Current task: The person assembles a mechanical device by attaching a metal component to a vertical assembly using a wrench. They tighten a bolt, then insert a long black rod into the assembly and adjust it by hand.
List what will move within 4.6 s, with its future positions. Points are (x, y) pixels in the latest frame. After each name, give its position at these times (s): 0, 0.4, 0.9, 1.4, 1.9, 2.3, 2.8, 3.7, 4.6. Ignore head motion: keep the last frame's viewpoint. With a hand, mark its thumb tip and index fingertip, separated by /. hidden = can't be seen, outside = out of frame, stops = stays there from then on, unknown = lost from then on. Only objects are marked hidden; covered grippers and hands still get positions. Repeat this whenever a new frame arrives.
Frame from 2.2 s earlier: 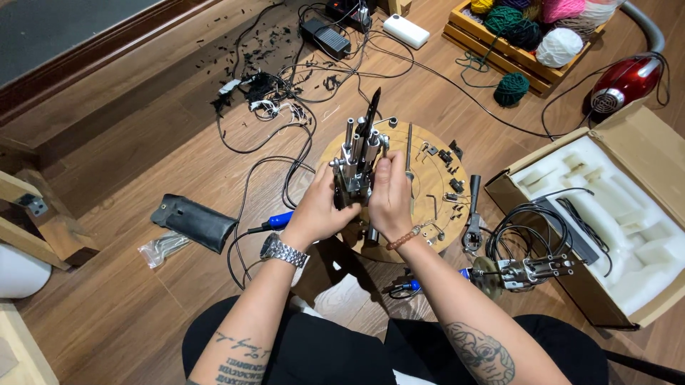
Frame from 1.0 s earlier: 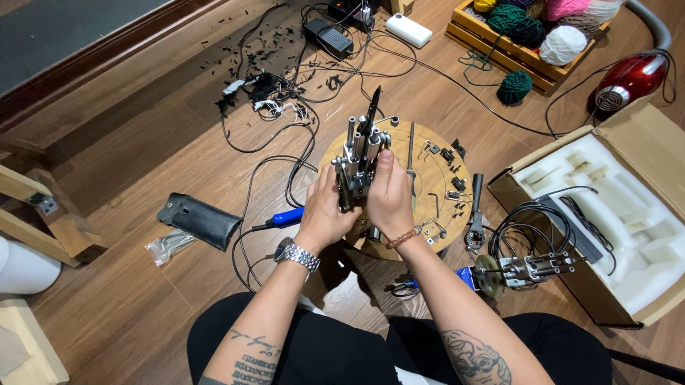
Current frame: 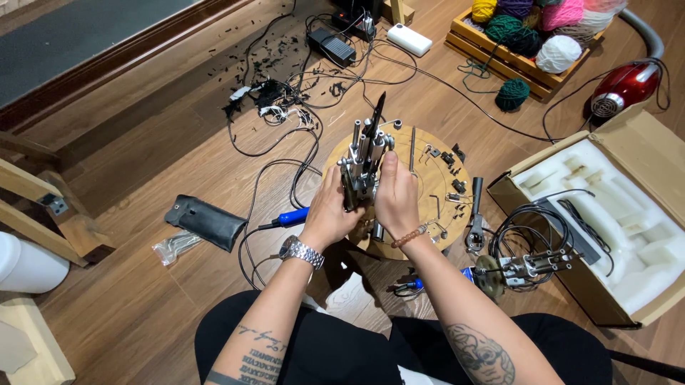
silver open-end wrench: hidden hidden hidden hidden (413, 144) (403, 128) (395, 116) (389, 118) (397, 133)
left hand: (359, 213)/(346, 169) (357, 210)/(346, 167) (363, 204)/(351, 162) (360, 199)/(347, 161) (370, 191)/(353, 164) (369, 190)/(351, 165) (377, 179)/(349, 169) (365, 189)/(347, 171) (377, 188)/(353, 176)
right hand: (397, 155)/(378, 185) (394, 156)/(379, 170) (397, 157)/(381, 174) (402, 149)/(387, 168) (415, 152)/(429, 175) (409, 137)/(428, 155) (415, 107)/(429, 105) (403, 117)/(412, 111) (401, 128)/(421, 124)

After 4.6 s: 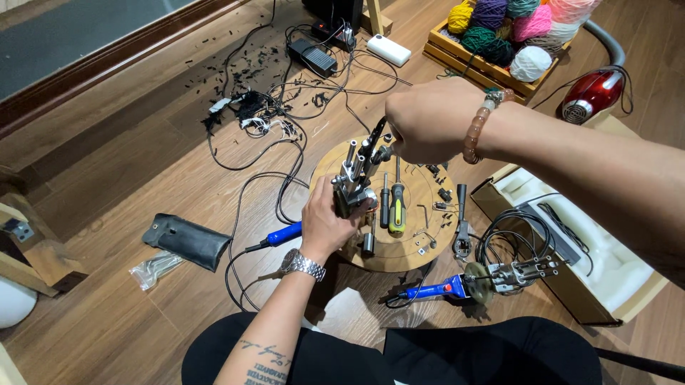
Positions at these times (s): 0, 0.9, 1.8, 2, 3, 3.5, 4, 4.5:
silver open-end wrench: (390, 149) hidden hidden hidden hidden (370, 158) (371, 154) (383, 155)
right hand: (394, 144)/(413, 140) (387, 143)/(403, 143) (393, 142)/(397, 156) (396, 145)/(400, 158) (379, 148)/(399, 148) (378, 149)/(397, 149) (373, 158)/(399, 168) (386, 187)/(393, 188)

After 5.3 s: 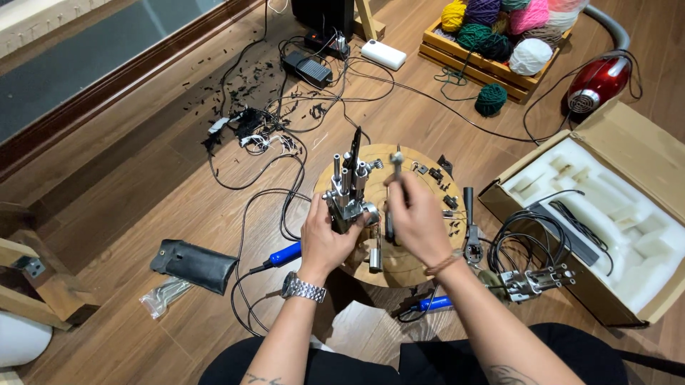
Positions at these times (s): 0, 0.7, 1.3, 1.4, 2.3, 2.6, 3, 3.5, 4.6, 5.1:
silver open-end wrench: (398, 174) (396, 152) (391, 146) (392, 143) (388, 144) (390, 142) (389, 141) (394, 140) stops
right hand: (390, 187)/(381, 187) (373, 176)/(373, 170) (371, 162)/(381, 182) (369, 169)/(373, 171) (369, 158)/(373, 177) (367, 156)/(374, 179) (366, 156)/(371, 177) (367, 161)/(371, 165) (370, 166)/(372, 168) (369, 174)/(371, 162)

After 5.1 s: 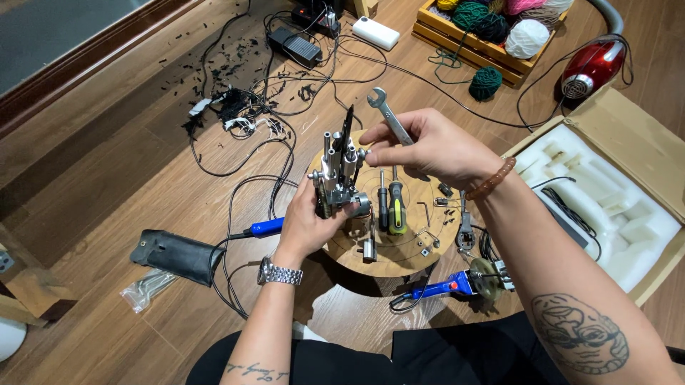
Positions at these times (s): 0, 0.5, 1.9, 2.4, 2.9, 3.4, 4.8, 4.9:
metal tufting gun with blue handle: (338, 182) (338, 182) (337, 182) (337, 182) (342, 181) (348, 170) stops
silver open-end wrench: (395, 124) (394, 121) (395, 126) (397, 126) (400, 123) (404, 127) (410, 126) (410, 125)
left hand: (357, 208)/(335, 184) (356, 209)/(334, 184) (356, 208)/(333, 187) (356, 209)/(333, 188) (362, 199)/(323, 141) (370, 168)/(355, 121) (369, 159)/(358, 109) (368, 161)/(357, 112)
right hand: (366, 161)/(367, 148) (367, 160)/(370, 149) (371, 160)/(371, 152) (371, 160)/(370, 153) (371, 160)/(370, 146) (375, 153)/(371, 145) (374, 151)/(370, 134) (376, 153)/(373, 134)

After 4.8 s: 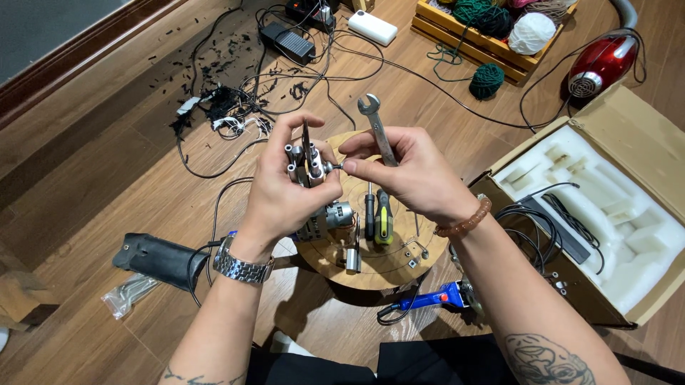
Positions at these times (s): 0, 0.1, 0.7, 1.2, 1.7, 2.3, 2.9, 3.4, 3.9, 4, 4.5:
silver open-end wrench: (381, 136) (381, 135) (381, 135) (372, 137) (368, 140) (370, 139) stops
left hand: (335, 172)/(321, 118) (334, 175)/(320, 121) (334, 173)/(317, 129) stops
right hand: (342, 164)/(338, 144) (344, 166)/(341, 144) (339, 173)/(336, 145) (336, 177)/(338, 159) (341, 161)/(346, 170) (340, 173)/(344, 165) (335, 176)/(341, 161) (342, 175)/(341, 155) stops

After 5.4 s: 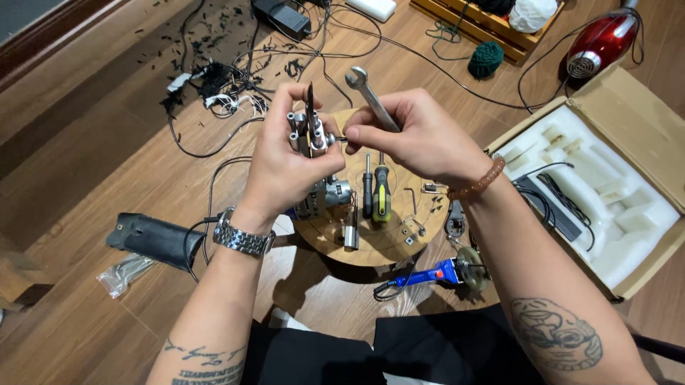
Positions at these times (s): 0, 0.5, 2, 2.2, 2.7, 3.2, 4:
silver open-end wrench: (376, 105) (373, 111) (411, 94) (433, 107) (410, 145) (385, 128) (410, 149)
right hand: (345, 133)/(343, 131) (342, 148)/(343, 138) (366, 131)/(370, 117) (396, 130)/(403, 123) (399, 170)/(402, 153) (377, 153)/(373, 145) (399, 174)/(401, 158)

